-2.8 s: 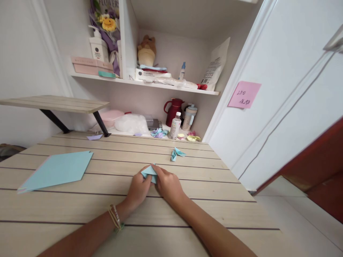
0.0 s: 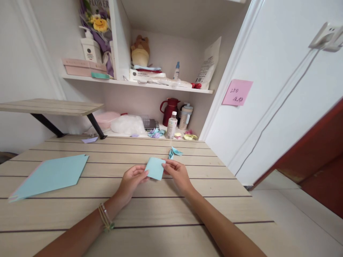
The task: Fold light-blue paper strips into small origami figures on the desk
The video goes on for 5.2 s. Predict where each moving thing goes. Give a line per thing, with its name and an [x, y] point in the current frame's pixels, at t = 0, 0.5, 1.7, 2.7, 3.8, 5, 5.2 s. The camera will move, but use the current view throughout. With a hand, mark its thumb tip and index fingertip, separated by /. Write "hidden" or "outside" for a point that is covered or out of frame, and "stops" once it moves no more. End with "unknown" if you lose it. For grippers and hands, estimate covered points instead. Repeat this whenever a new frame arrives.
light-blue folded origami paper: [155, 168] [153, 175] [153, 180] [153, 181] [154, 180] [160, 178] [160, 179]
left hand: [149, 172]/[147, 169] [152, 176]/[153, 171] [153, 181]/[149, 179] [154, 182]/[147, 181] [147, 178]/[149, 173] [160, 212]/[166, 189] [161, 213]/[168, 191]
right hand: [164, 166]/[162, 161] [160, 171]/[159, 164] [159, 171]/[159, 166] [159, 171]/[158, 167] [161, 177]/[161, 179] [167, 175]/[168, 174] [167, 174]/[168, 173]

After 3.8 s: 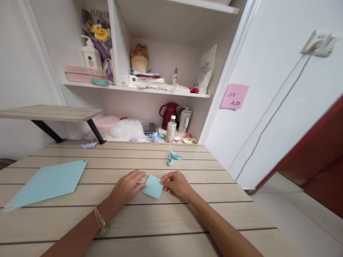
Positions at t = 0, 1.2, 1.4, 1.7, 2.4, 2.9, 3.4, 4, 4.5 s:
light-blue folded origami paper: [153, 186] [159, 184] [160, 184] [159, 184] [159, 188] [152, 188] [151, 188] [151, 189] [152, 179]
left hand: [147, 184]/[148, 179] [159, 220]/[166, 196] [161, 221]/[168, 197] [160, 229]/[166, 196] [159, 217]/[164, 191] [150, 197]/[152, 184] [147, 198]/[150, 186] [143, 178]/[147, 178] [143, 183]/[144, 166]
right hand: [161, 183]/[161, 185] [167, 180]/[168, 179] [167, 180]/[168, 178] [159, 185]/[155, 179] [162, 184]/[155, 177] [161, 190]/[158, 185] [160, 190]/[156, 185] [160, 181]/[159, 182] [162, 179]/[157, 179]

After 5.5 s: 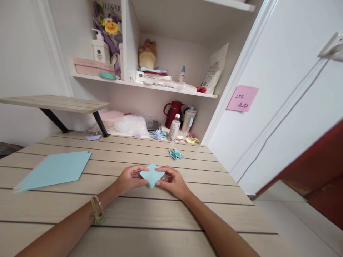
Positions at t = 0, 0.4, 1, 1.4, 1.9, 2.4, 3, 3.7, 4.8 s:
light-blue folded origami paper: [152, 176] [151, 177] [151, 176] [152, 177] [155, 175] [156, 180] [155, 177] [150, 179] [151, 188]
left hand: [147, 184]/[148, 173] [147, 185]/[148, 174] [147, 181]/[148, 173] [147, 182]/[148, 176] [149, 177]/[147, 171] [151, 181]/[151, 180] [149, 177]/[149, 176] [148, 176]/[148, 174] [151, 182]/[147, 179]
right hand: [157, 186]/[156, 172] [157, 184]/[156, 173] [155, 190]/[154, 174] [157, 184]/[155, 175] [162, 171]/[164, 172] [156, 179]/[160, 167] [161, 173]/[161, 166] [158, 186]/[154, 176] [155, 180]/[156, 175]

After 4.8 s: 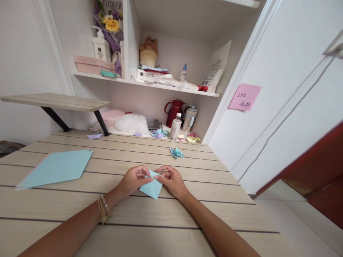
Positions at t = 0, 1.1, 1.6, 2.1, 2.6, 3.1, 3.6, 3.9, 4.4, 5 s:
light-blue folded origami paper: [152, 186] [153, 186] [159, 186] [162, 174] [163, 170] [159, 164] [154, 171] [156, 171] stops
left hand: [153, 180]/[148, 177] [152, 176]/[152, 176] [152, 179]/[155, 176] [152, 176]/[153, 174] [154, 176]/[154, 176] [152, 171]/[150, 173] [149, 170]/[148, 169] [150, 172]/[150, 169] [149, 174]/[149, 171] [151, 178]/[151, 172]
right hand: [157, 178]/[158, 173] [156, 182]/[155, 174] [163, 171]/[159, 162] [171, 163]/[166, 158] [161, 172]/[162, 176] [160, 172]/[160, 173] [159, 175]/[161, 179] [161, 174]/[159, 170] [160, 177]/[160, 172] [159, 181]/[156, 177]

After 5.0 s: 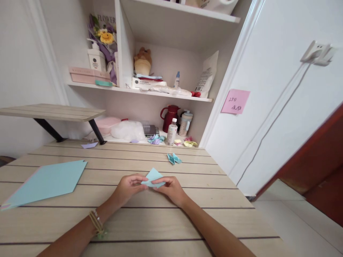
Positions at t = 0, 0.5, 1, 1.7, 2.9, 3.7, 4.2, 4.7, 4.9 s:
light-blue folded origami paper: [154, 178] [154, 177] [153, 181] [152, 183] [150, 184] stops
left hand: [148, 187]/[148, 181] [148, 185]/[147, 178] [151, 188]/[150, 178] [152, 190]/[153, 179] [149, 184]/[148, 179] [148, 180]/[149, 179] [146, 178]/[146, 173] stops
right hand: [156, 190]/[153, 186] [158, 179]/[160, 181] [156, 180]/[157, 182] [156, 181]/[155, 177] [154, 187]/[155, 178] [155, 184]/[156, 181] [156, 182]/[155, 178] [154, 182]/[154, 184] [152, 187]/[150, 184]

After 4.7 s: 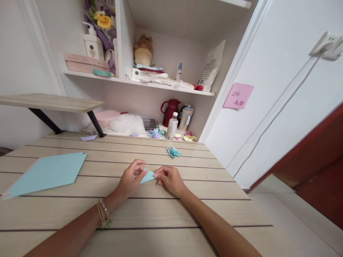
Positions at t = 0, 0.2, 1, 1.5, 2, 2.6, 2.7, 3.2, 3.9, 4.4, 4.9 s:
light-blue folded origami paper: [148, 176] [149, 177] [154, 178] [149, 172] [150, 172] [151, 173] [152, 173] [155, 176] [152, 171] [152, 173] [151, 174]
left hand: [149, 172]/[147, 166] [149, 172]/[148, 168] [152, 178]/[154, 174] [145, 169]/[145, 166] [146, 170]/[145, 168] [147, 170]/[146, 170] [148, 171]/[147, 171] [151, 174]/[147, 171] [148, 172]/[149, 168] [151, 174]/[149, 168] [150, 173]/[150, 171]
right hand: [155, 175]/[154, 177] [153, 179]/[151, 176] [150, 182]/[150, 183] [156, 174]/[153, 169] [156, 176]/[153, 171] [155, 176]/[153, 171] [155, 175]/[153, 171] [156, 176]/[154, 172] [158, 172]/[156, 168] [155, 177]/[157, 168] [150, 181]/[152, 173]

